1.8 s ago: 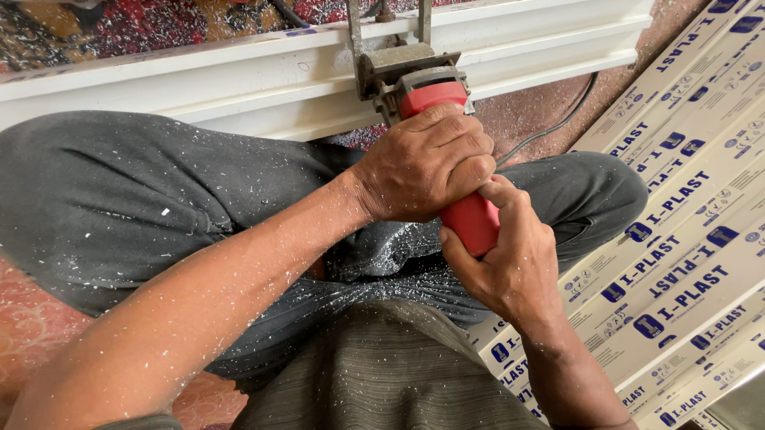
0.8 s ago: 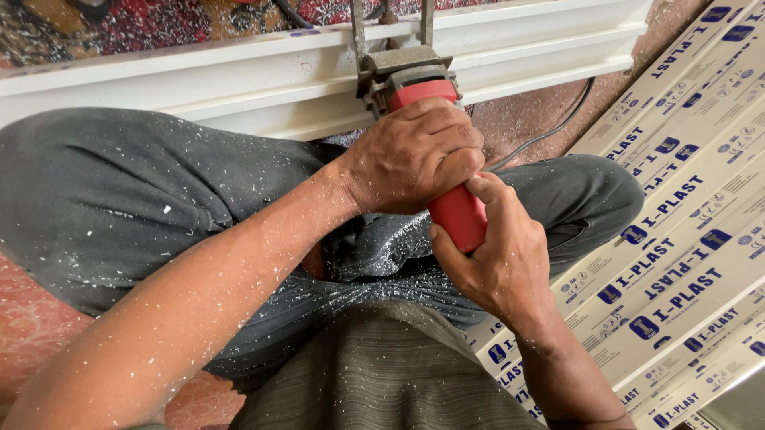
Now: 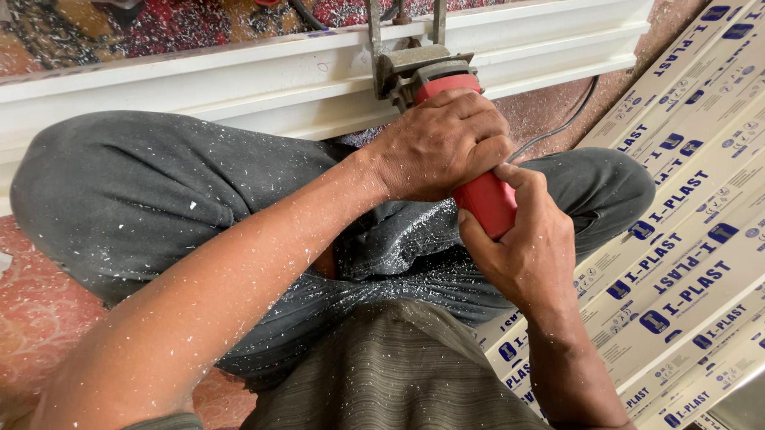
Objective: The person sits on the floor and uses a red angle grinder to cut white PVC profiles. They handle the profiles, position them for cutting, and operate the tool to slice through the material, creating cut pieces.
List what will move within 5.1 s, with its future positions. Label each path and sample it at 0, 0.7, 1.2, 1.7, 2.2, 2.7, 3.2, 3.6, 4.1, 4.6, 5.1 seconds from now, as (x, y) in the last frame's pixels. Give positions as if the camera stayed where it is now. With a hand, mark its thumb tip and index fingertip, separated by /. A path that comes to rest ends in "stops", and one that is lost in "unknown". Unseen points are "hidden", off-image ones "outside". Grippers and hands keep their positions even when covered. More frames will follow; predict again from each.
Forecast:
red power tool with metal guide frame: (460, 141) (456, 143) (461, 139) (459, 142) (461, 146) (459, 137) (462, 136) (457, 138) (443, 141) stops
left hand: (497, 159)/(498, 148) (495, 162)/(487, 154) (497, 157)/(494, 149) (501, 162)/(495, 151) (496, 164)/(493, 155) (494, 157)/(490, 148) (493, 161)/(499, 151) (491, 159)/(494, 150) (476, 163)/(477, 153) stops
right hand: (463, 212)/(505, 171) (459, 217)/(497, 176) (463, 212)/(503, 171) (463, 216)/(503, 176) (465, 219)/(503, 177) (460, 208)/(501, 170) (464, 207)/(507, 167) (459, 213)/(498, 169) (445, 220)/(482, 172) stops

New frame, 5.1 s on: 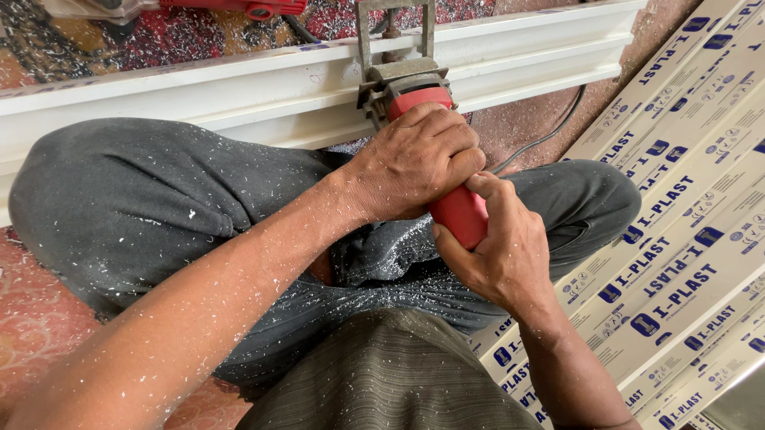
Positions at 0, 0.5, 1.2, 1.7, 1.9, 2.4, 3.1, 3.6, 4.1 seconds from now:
red power tool with metal guide frame: (435, 150) (450, 147) (436, 158) (436, 157) (436, 159) (438, 163) (571, 170) (584, 147) (549, 164)
white PVC profile: (294, 96) (294, 96) (294, 96) (294, 96) (294, 96) (294, 96) (294, 96) (314, 42) (309, 38)
left hand: (468, 174)/(467, 163) (481, 167)/(481, 162) (469, 183)/(471, 173) (472, 190)/(468, 184) (470, 192)/(469, 184) (482, 203)/(476, 198) (576, 243)/(588, 235) (341, 6)/outside outside
right hand: (438, 227)/(472, 180) (448, 220)/(487, 179) (434, 264)/(475, 195) (490, 286)/(481, 223) (480, 287)/(476, 223) (437, 293)/(490, 220) (599, 264)/(602, 227) (584, 228)/(582, 161) (564, 215)/(562, 148)

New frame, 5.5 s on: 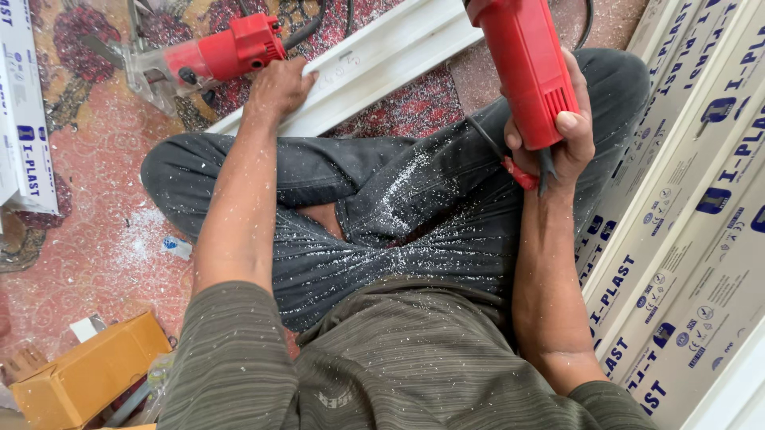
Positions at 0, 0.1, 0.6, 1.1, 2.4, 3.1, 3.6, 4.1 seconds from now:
red power tool with metal guide frame: (521, 48) (523, 47) (533, 14) outside outside outside outside outside
white PVC profile: (329, 86) (330, 89) (338, 75) (329, 82) (358, 71) (352, 75) (338, 85) (274, 66)
left hand: (317, 75)/(305, 80) (320, 76)/(306, 71) (326, 91)/(298, 70) (320, 124)/(287, 74) (305, 60)/(310, 60) (77, 159)/(85, 160) (230, 165)/(217, 169) (170, 160)/(133, 158)
right hand: (567, 112)/(553, 42) (564, 108)/(551, 39) (561, 103)/(571, 29) outside outside outside/(539, 5) (455, 10)/outside (343, 23)/outside

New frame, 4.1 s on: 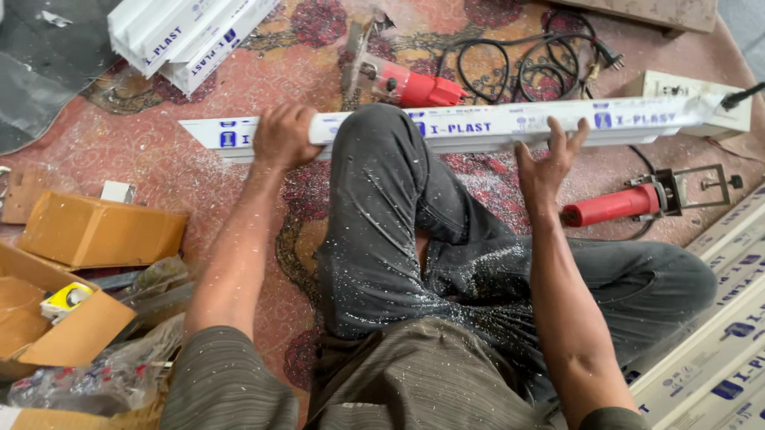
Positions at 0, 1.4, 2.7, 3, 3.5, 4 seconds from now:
white PVC profile: (442, 129) (291, 64) (299, 55) stops
white PVC profile: (167, 24) (167, 24) (225, 2) (269, 28) (287, 34) (259, 53)
left hand: (334, 132)/(312, 114) (244, 111)/(233, 115) (223, 99)/(193, 54) (246, 166)/(221, 121) (216, 175)/(199, 130) (214, 169)/(200, 127)
right hand: (515, 139)/(553, 106) (436, 255)/(458, 214) (435, 245)/(455, 207) (430, 242)/(450, 204) (426, 240)/(446, 202) (318, 149)/(323, 116)

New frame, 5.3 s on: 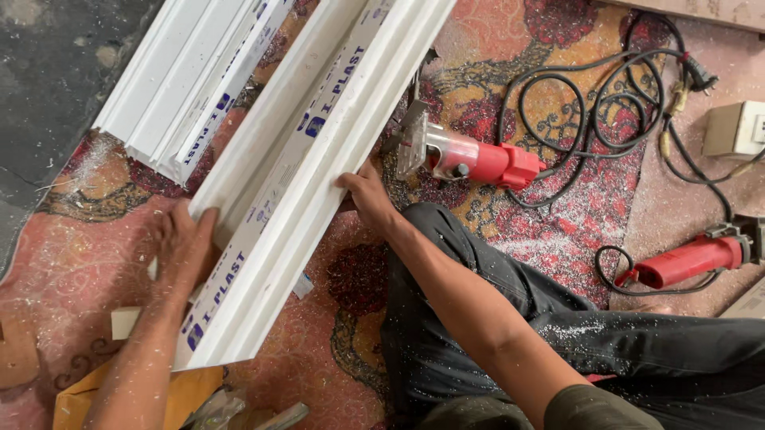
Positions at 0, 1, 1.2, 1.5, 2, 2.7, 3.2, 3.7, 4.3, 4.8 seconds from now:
white PVC profile: (335, 149) (295, 119) (304, 158) stops
white PVC profile: (281, 107) (317, 132) stops
white PVC profile: (185, 66) (185, 66) (185, 66) (185, 66) outside (299, 196) (435, 237) (602, 172) (621, 118) (687, 164)
left hand: (215, 237)/(217, 211) (206, 199)/(187, 203) (204, 199)/(190, 195) (206, 126)/(135, 74) (173, 96)/outside (269, 403)/(199, 323) (385, 316)/(371, 245) (631, 233)/(596, 194) (516, 109)/(457, 78) (474, 58)/(484, 19)
right hand: (334, 180)/(339, 156) (306, 179)/(328, 124) (303, 196)/(310, 138) (371, 274)/(359, 238) (411, 295)/(405, 267) (262, 199)/(277, 152) (405, 142)/(380, 143) (572, 265)/(582, 229) (693, 229)/(686, 197) (714, 253)/(692, 218)

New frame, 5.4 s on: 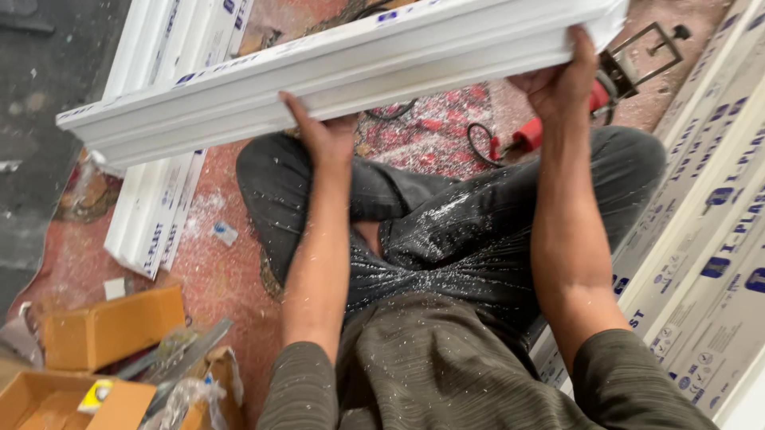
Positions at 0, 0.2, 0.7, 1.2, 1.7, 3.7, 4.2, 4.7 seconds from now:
red power tool with metal guide frame: (592, 98) (592, 98) (592, 98) (592, 98) (586, 104) (419, 161) (414, 155) (412, 171)
red trimmer with clear base: (312, 90) (312, 90) (312, 90) (312, 90) (312, 90) (336, 99) hidden hidden
white PVC profile: (341, 74) (372, 88) (406, 120) (402, 130) (401, 135) (377, 153) stops
left hand: (279, 90)/(302, 69) (332, 105)/(348, 93) (395, 133)/(402, 136) (417, 158)/(402, 119) (398, 175)/(400, 106) (341, 123)/(349, 90) unknown
right hand: (579, 18)/(541, 19) (595, 17)/(541, 30) (563, 17)/(518, 54) (534, 55)/(533, 69) (562, 94)/(627, 111) (431, 195)/(450, 140) (426, 191)/(441, 138) (423, 206)/(436, 154)

